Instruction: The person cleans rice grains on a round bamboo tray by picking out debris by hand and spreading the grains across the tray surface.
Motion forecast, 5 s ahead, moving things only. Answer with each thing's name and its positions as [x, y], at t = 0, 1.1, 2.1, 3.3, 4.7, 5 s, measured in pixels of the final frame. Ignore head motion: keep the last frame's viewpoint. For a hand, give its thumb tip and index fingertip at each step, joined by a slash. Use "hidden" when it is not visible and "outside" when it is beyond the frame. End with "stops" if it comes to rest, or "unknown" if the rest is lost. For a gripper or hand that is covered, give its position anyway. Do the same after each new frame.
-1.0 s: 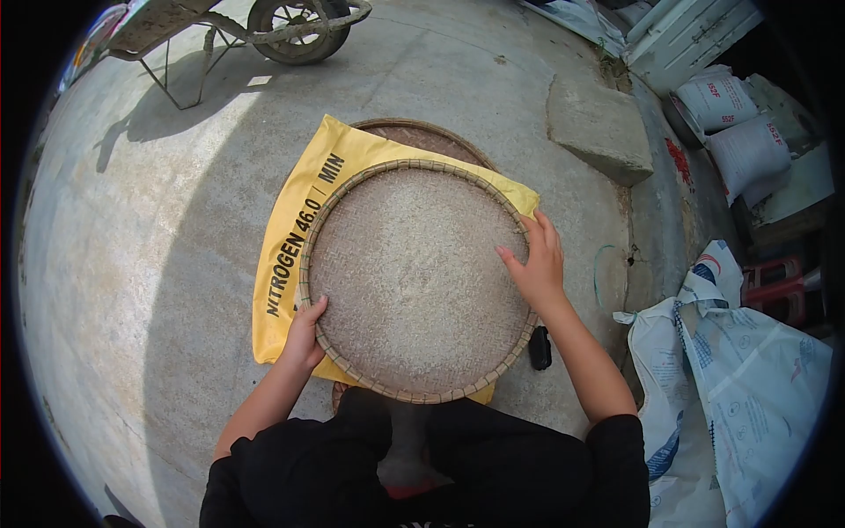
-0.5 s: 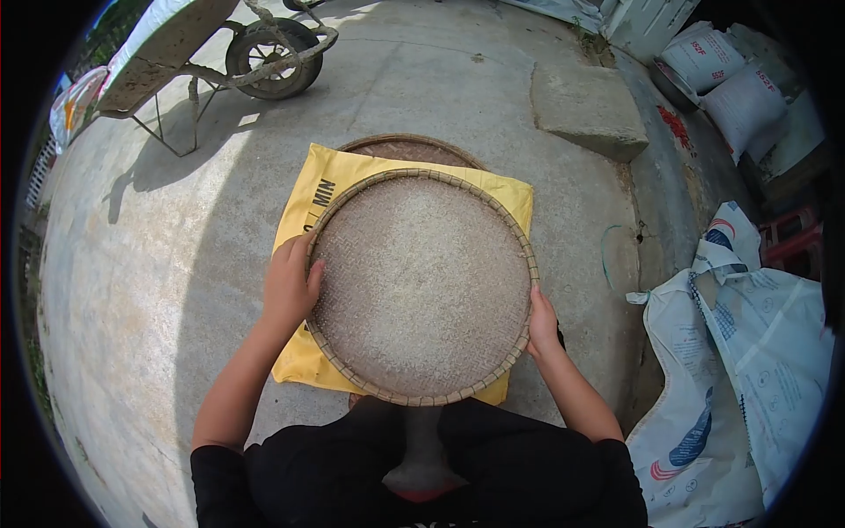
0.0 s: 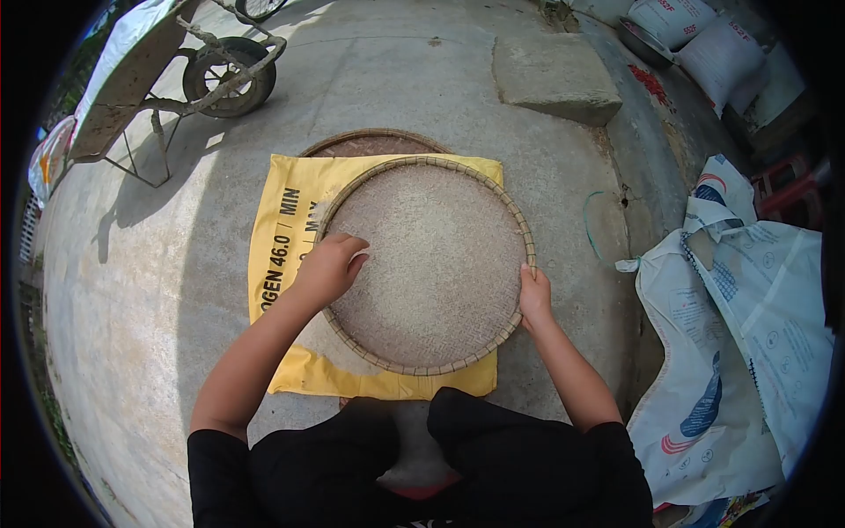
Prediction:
round bamboo tray with rice: [425, 264] [401, 280] [391, 281] [398, 277] [401, 279] [408, 276]
left hand: [364, 257]/[364, 247] [324, 279]/[321, 274] [365, 307]/[364, 298] [368, 328]/[362, 318] [314, 330]/[309, 325] [299, 322]/[292, 309]
right hand: [523, 265]/[513, 270] [510, 271]/[497, 274] [504, 274]/[492, 274] [509, 276]/[496, 276] stops

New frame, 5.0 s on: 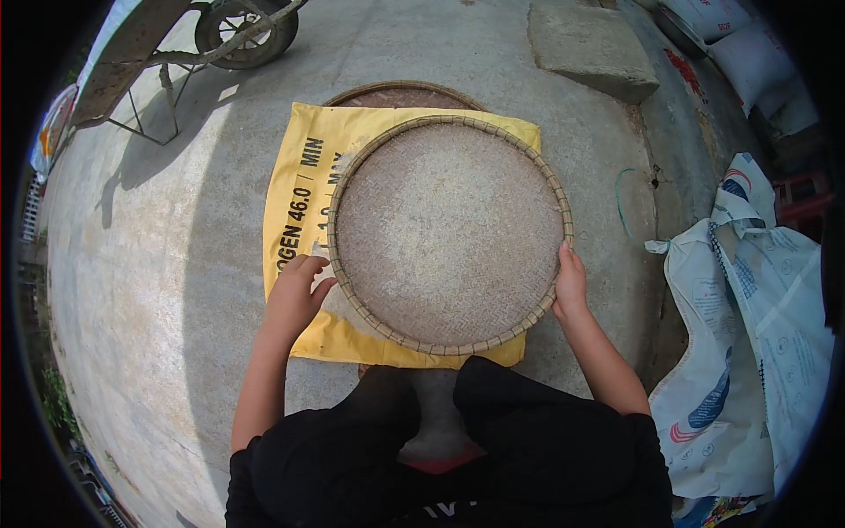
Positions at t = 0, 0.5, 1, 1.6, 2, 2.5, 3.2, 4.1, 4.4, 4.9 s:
left hand: [331, 283]/[324, 268] [419, 290]/[408, 282] [322, 282]/[314, 279] [407, 299]/[403, 278] [389, 299]/[384, 295] [333, 277]/[325, 265] [359, 294]/[357, 288] [382, 300]/[380, 292] [314, 288]/[306, 285] [337, 295]/[333, 292]

